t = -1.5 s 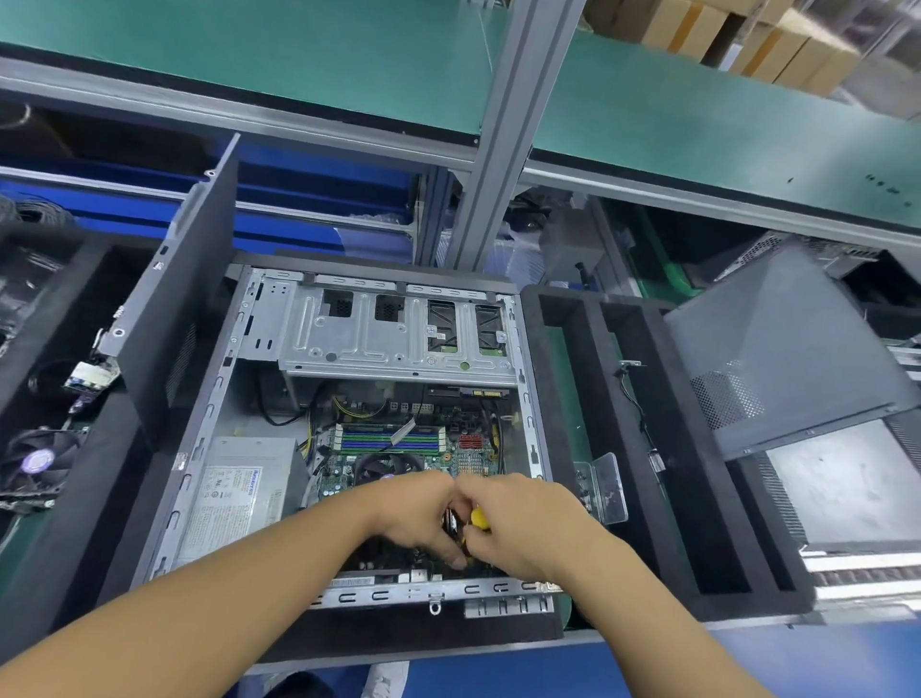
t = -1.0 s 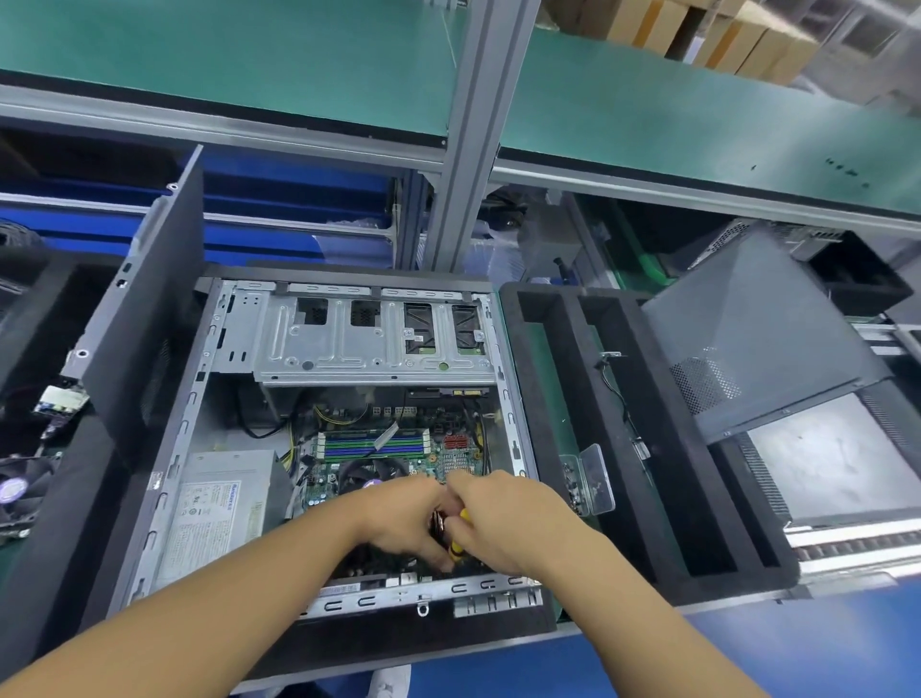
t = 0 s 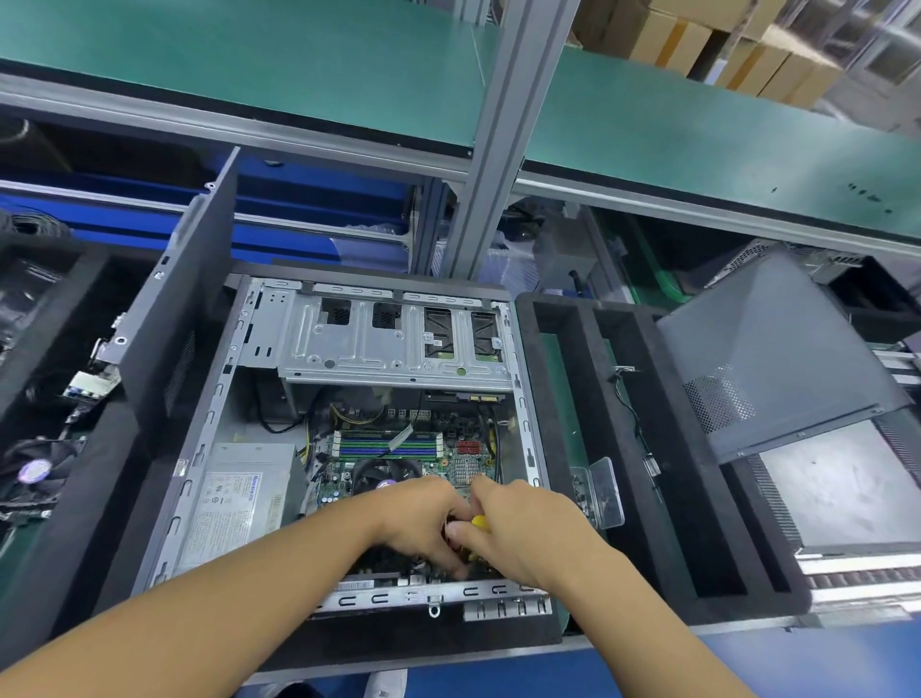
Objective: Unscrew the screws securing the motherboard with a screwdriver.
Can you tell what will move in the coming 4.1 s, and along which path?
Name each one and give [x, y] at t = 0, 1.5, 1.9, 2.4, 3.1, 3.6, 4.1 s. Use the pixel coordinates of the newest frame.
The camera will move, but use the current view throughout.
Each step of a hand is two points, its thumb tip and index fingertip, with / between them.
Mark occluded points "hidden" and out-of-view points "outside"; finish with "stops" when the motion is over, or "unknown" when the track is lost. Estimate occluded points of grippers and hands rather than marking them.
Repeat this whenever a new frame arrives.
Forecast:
yellow and black screwdriver: [475, 530] [472, 535] [471, 539] [472, 542] [489, 528] [493, 527] [553, 482]
left hand: [466, 570]/[465, 543] [468, 561]/[470, 539] [465, 562]/[471, 540] [465, 567]/[464, 538] [447, 539]/[447, 541] [465, 549]/[470, 543] [523, 440]/[518, 441]
right hand: [449, 525]/[479, 507] [460, 536]/[471, 507] [472, 527]/[473, 515] [470, 539]/[465, 524] [487, 527]/[490, 519] [492, 528]/[494, 517] [545, 465]/[562, 466]

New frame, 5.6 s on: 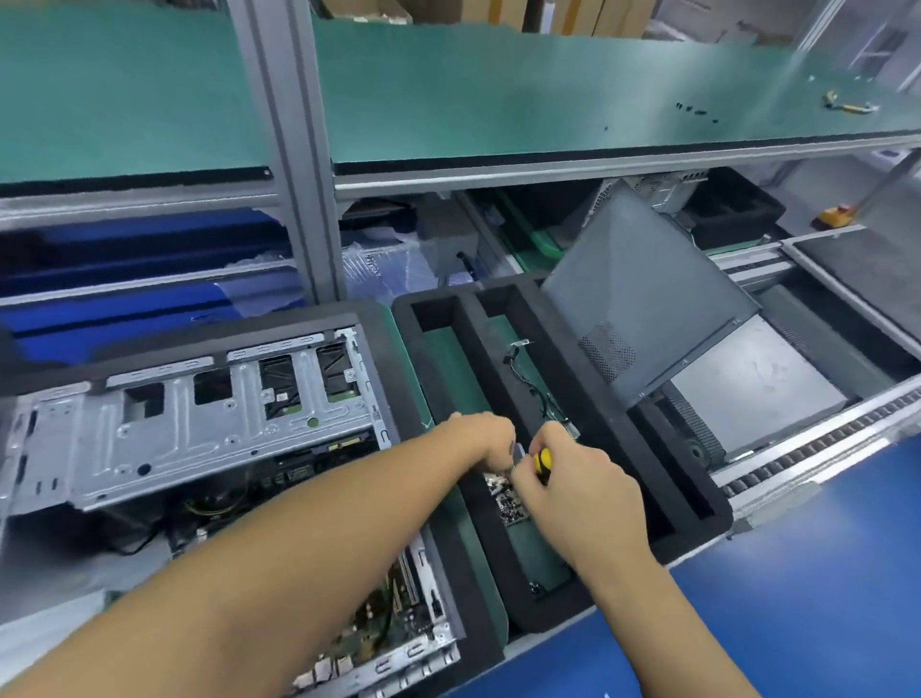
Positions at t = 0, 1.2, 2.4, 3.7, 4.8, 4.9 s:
yellow and black screwdriver: [540, 462] [373, 599] hidden hidden [377, 594] [374, 577]
left hand: [502, 458]/[501, 465] [382, 607]/[380, 603] [374, 623]/[382, 599] [393, 623]/[382, 627] [396, 621]/[390, 608] [397, 622]/[397, 601]
right hand: [519, 453]/[538, 457] [374, 559]/[373, 548] [365, 595]/[377, 549] [361, 589]/[363, 551] [379, 591]/[366, 565] [352, 579]/[378, 542]

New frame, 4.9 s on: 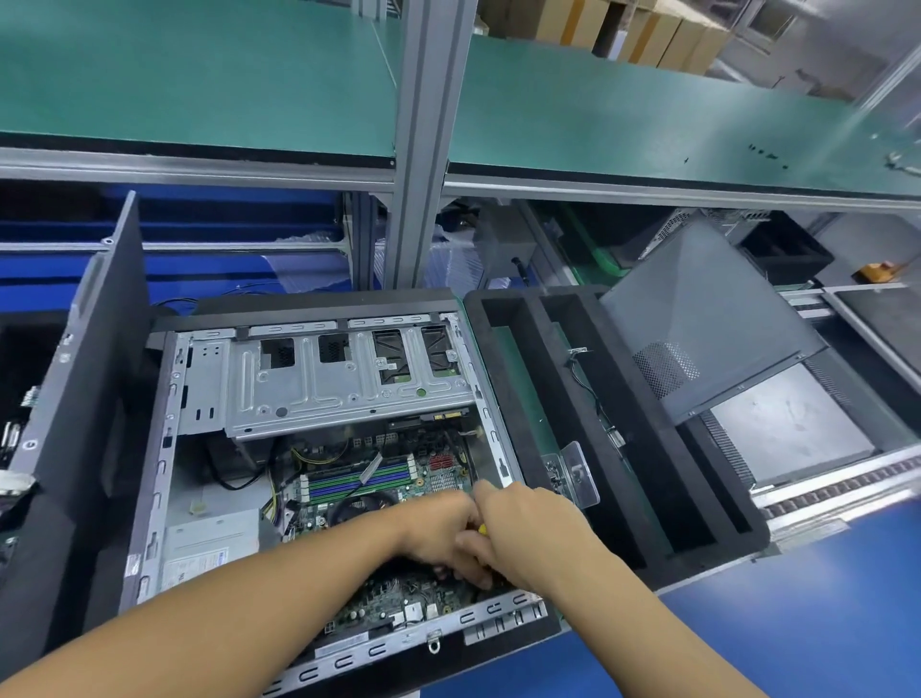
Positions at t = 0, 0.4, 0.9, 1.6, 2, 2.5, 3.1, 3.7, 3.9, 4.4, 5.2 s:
left hand: [487, 579]/[483, 561] [478, 570]/[469, 568] [474, 566]/[466, 568] [477, 568]/[475, 545] [487, 583]/[485, 545] [490, 583]/[492, 545] [486, 585]/[483, 550] [480, 580]/[484, 546] [481, 583]/[477, 563] stops
right hand: [465, 530]/[484, 503] [494, 542]/[473, 525] [490, 538]/[467, 521] [494, 552]/[463, 518] [473, 534]/[472, 517] [471, 529]/[477, 505] [477, 543]/[474, 512] [475, 530]/[475, 508] [464, 533]/[481, 511] [458, 536]/[487, 509] [474, 539]/[474, 500]

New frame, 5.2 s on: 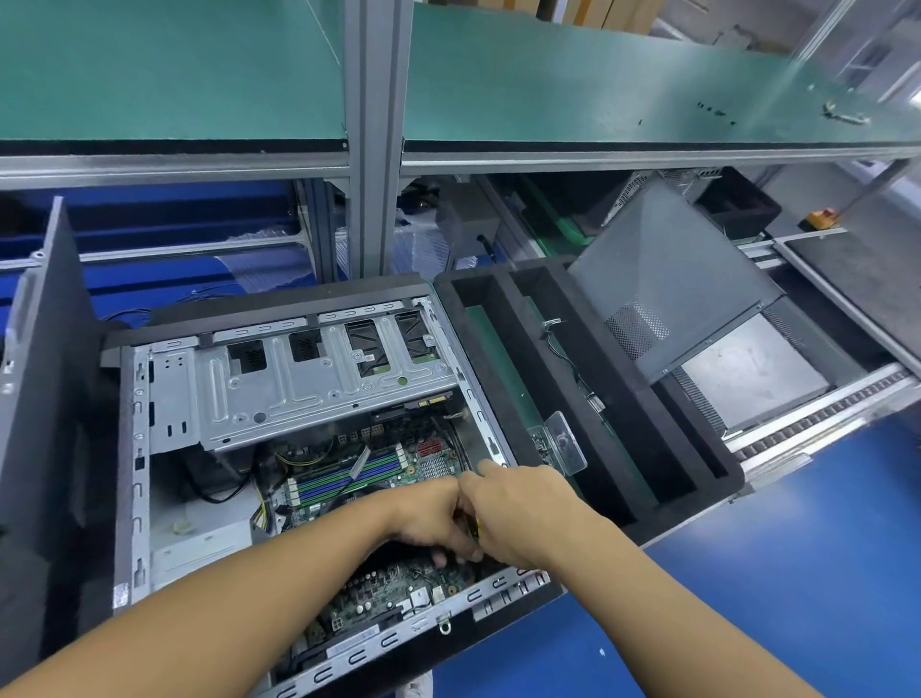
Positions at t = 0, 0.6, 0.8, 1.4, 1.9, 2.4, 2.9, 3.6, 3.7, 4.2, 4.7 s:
yellow and black screwdriver: [475, 528] [476, 521] [477, 519] [478, 514] [479, 510] [481, 521] [484, 533] hidden hidden hidden hidden
right hand: [473, 518]/[468, 481] [478, 520]/[474, 486] [456, 516]/[477, 486] [458, 507]/[473, 482] [459, 515]/[474, 487] [466, 516]/[473, 490] [493, 520]/[469, 495] [485, 523]/[471, 493] [478, 530]/[472, 496] [481, 532]/[473, 490] [485, 527]/[470, 488]

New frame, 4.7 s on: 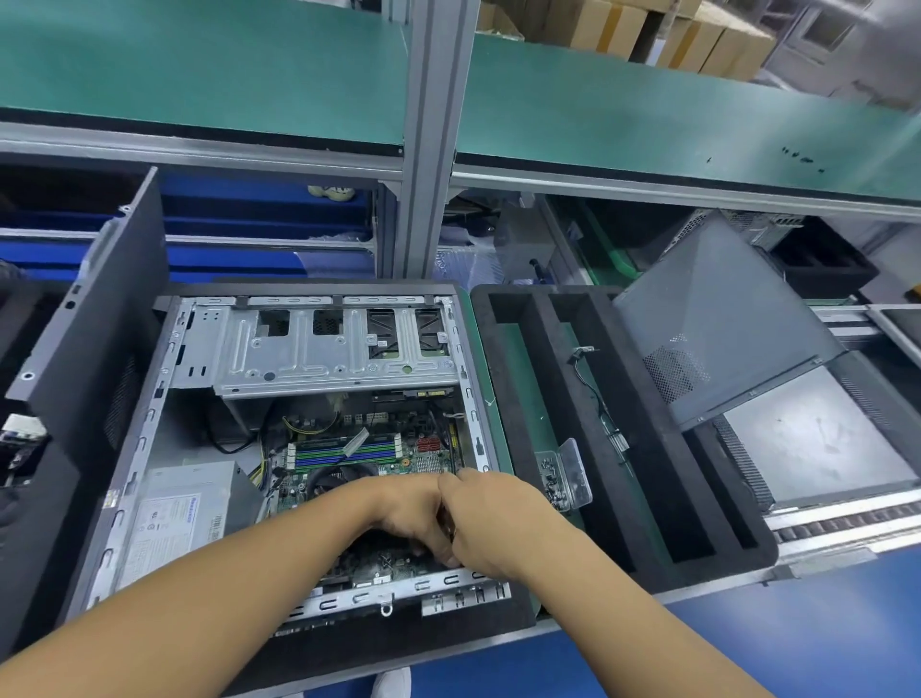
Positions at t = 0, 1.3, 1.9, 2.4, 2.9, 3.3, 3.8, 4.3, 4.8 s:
yellow and black screwdriver: hidden hidden hidden [464, 507] [467, 511] [468, 489] [573, 365] [700, 487] [696, 515]
left hand: [450, 563]/[462, 550] [454, 559]/[458, 540] [450, 561]/[448, 545] [436, 545]/[432, 550] [460, 520]/[456, 516] unknown
right hand: [454, 525]/[449, 485] [443, 508]/[446, 487] [436, 515]/[446, 489] [455, 504]/[458, 501] [464, 508]/[467, 503] [447, 479]/[460, 475] [571, 341]/[592, 353] [694, 466]/[714, 488] [686, 495]/[704, 515]

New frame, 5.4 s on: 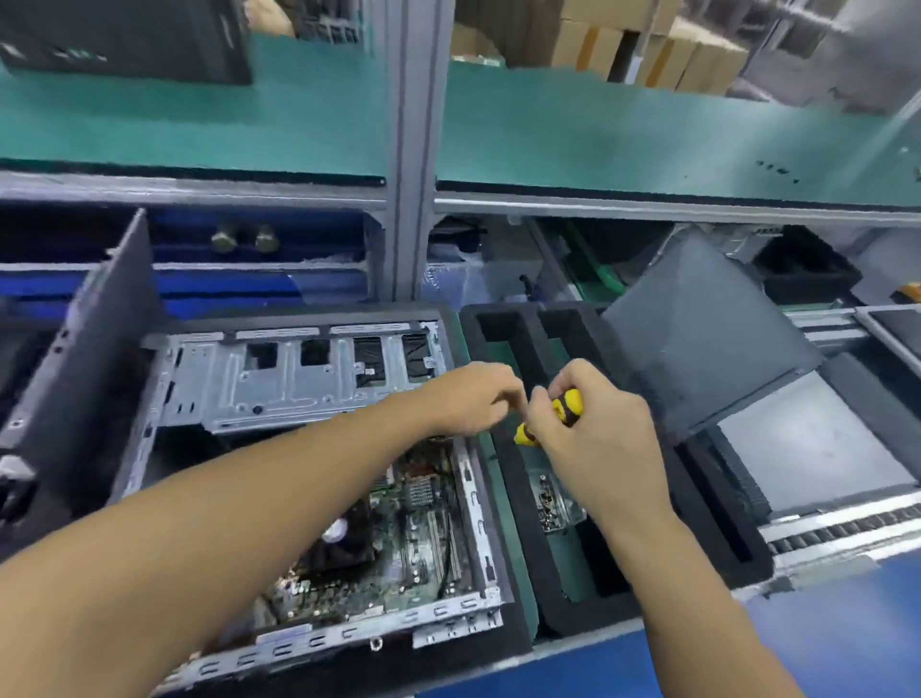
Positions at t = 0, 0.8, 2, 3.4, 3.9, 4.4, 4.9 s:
yellow and black screwdriver: [547, 419] [410, 458] [404, 460] [405, 439] stops
left hand: [504, 404]/[515, 414] [382, 481]/[390, 463] [400, 471]/[403, 474] [401, 469]/[406, 474] [400, 472]/[401, 470] [401, 470]/[409, 460] [405, 469]/[394, 467]
right hand: [533, 391]/[558, 411] [411, 433]/[430, 436] [390, 447]/[414, 438] [385, 436]/[395, 423] [403, 447]/[389, 429] [402, 438]/[392, 425] [387, 434]/[391, 424]

